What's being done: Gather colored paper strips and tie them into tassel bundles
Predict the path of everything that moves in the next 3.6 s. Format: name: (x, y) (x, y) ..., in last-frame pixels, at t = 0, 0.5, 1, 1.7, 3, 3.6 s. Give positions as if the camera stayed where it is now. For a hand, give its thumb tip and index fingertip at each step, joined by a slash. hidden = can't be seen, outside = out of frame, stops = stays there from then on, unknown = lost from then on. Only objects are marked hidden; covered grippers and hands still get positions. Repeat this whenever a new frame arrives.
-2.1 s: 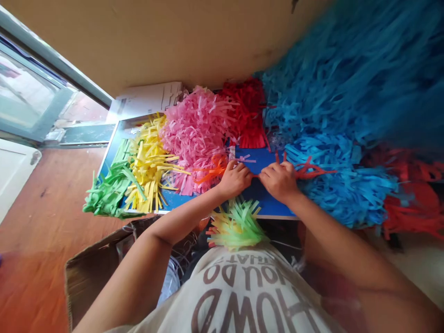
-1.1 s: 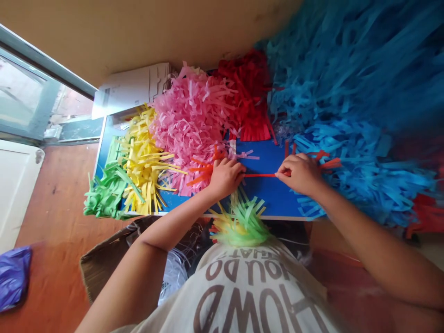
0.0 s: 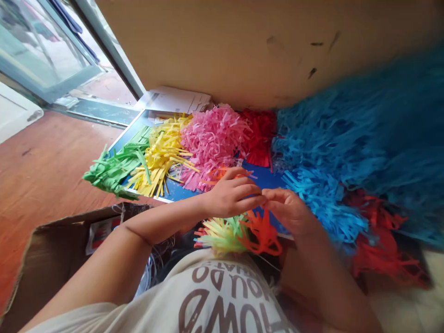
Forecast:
orange fringed paper strip bundle: (259, 220) (244, 216) (237, 204) (240, 212) (269, 208) (286, 221)
thin white string: (271, 264) (271, 264) (271, 264) (265, 259) (268, 257) (271, 253)
left hand: (260, 201)/(263, 205) (261, 203)/(263, 203) (251, 180)/(246, 187) (258, 198)/(257, 200) (271, 210)/(272, 210) (295, 229)/(293, 229)
right hand: (263, 203)/(261, 205) (262, 199)/(266, 201) (272, 169)/(275, 174) (263, 201)/(268, 196) (274, 211)/(272, 210) (304, 232)/(299, 226)

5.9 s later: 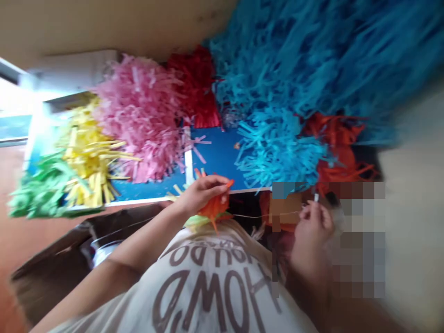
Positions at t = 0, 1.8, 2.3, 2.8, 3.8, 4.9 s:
orange fringed paper strip bundle: (216, 203) (198, 208) stops
blue fringed paper strip bundle: hidden hidden hidden (276, 145) (281, 158) (271, 145)
thin white string: (257, 216) (242, 215) stops
right hand: (297, 199)/(290, 203) (286, 158)/(282, 155) (276, 124)/(272, 118) (274, 156)/(276, 155) (280, 154)/(289, 158) outside

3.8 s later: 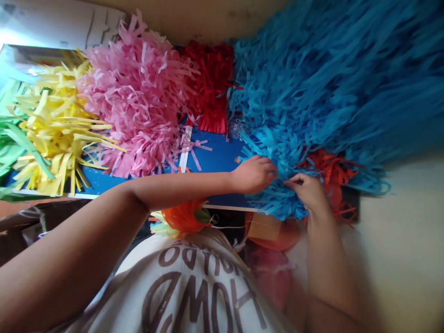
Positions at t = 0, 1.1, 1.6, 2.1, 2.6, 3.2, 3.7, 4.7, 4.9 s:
blue fringed paper strip bundle: (282, 183) (287, 182) (230, 120) (185, 134) (165, 146) (217, 168) (208, 173) stops
left hand: (272, 181)/(276, 177) (301, 160)/(312, 154) (213, 106)/(224, 81) (157, 170)/(166, 171) (146, 142)/(146, 143) (199, 173)/(195, 175) (162, 178)/(159, 171) (200, 163)/(196, 164) (201, 160)/(196, 162)

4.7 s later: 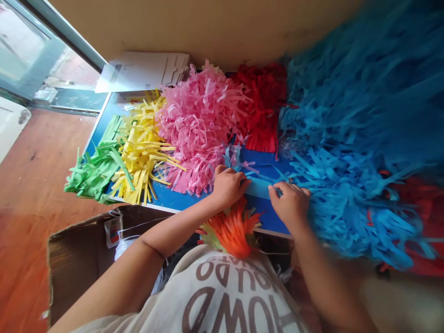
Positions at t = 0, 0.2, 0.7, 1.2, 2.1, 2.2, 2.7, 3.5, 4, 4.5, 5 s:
blue fringed paper strip bundle: (259, 189) (258, 188) (265, 188) (264, 181) (258, 182) (257, 182) (262, 178) (258, 182) (257, 183) (258, 181) (260, 178)
left hand: (250, 180)/(244, 181) (250, 178)/(244, 179) (254, 178)/(252, 174) (254, 189)/(253, 187) (246, 180)/(240, 179) (246, 179)/(243, 176) (254, 186)/(252, 183) (244, 181)/(244, 184) (244, 180)/(241, 179) (244, 178)/(242, 177) (251, 179)/(250, 181)
right hand: (271, 186)/(273, 190) (272, 186)/(273, 191) (283, 188)/(284, 185) (269, 190)/(268, 190) (270, 180)/(276, 187) (272, 179)/(278, 184) (267, 183)/(267, 184) (269, 186)/(266, 188) (273, 182)/(274, 188) (272, 180)/(275, 182) (270, 179)/(270, 182)

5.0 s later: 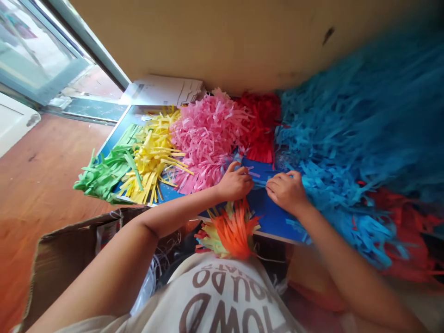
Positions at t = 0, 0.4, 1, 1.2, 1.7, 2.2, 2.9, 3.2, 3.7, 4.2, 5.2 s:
blue fringed paper strip bundle: (259, 183) (262, 185) (261, 188) (263, 189) (259, 192) (259, 192) (260, 187) (261, 185) (252, 232) (247, 218) (242, 224)
left hand: (252, 184)/(250, 186) (254, 182)/(255, 184) (255, 189)/(258, 190) (254, 189)/(255, 190) (245, 190)/(247, 191) (248, 188)/(243, 188) (256, 193)/(254, 193) (258, 188)/(259, 189) (258, 214)/(260, 210) (256, 212)/(260, 209) (256, 212)/(257, 212)
right hand: (269, 184)/(268, 187) (267, 184)/(265, 185) (268, 189)/(263, 189) (272, 192)/(267, 192) (273, 193)/(272, 196) (274, 193)/(275, 197) (264, 190)/(263, 195) (266, 189)/(264, 191) (262, 218)/(263, 215) (263, 204)/(266, 206) (260, 216)/(262, 214)

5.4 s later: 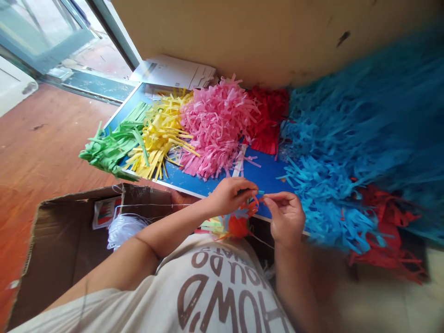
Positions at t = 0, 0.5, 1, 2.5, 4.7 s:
blue fringed paper strip bundle: (246, 203) (252, 207) (250, 205) (269, 218) (256, 220)
left hand: (258, 193)/(260, 194) (260, 200)/(262, 200) (263, 200)/(262, 201) (271, 216)/(268, 215) (273, 213)/(268, 213)
right hand: (265, 197)/(273, 197) (268, 203)/(273, 202) (265, 203)/(272, 201) (278, 219)/(279, 215) (346, 256)/(326, 249)

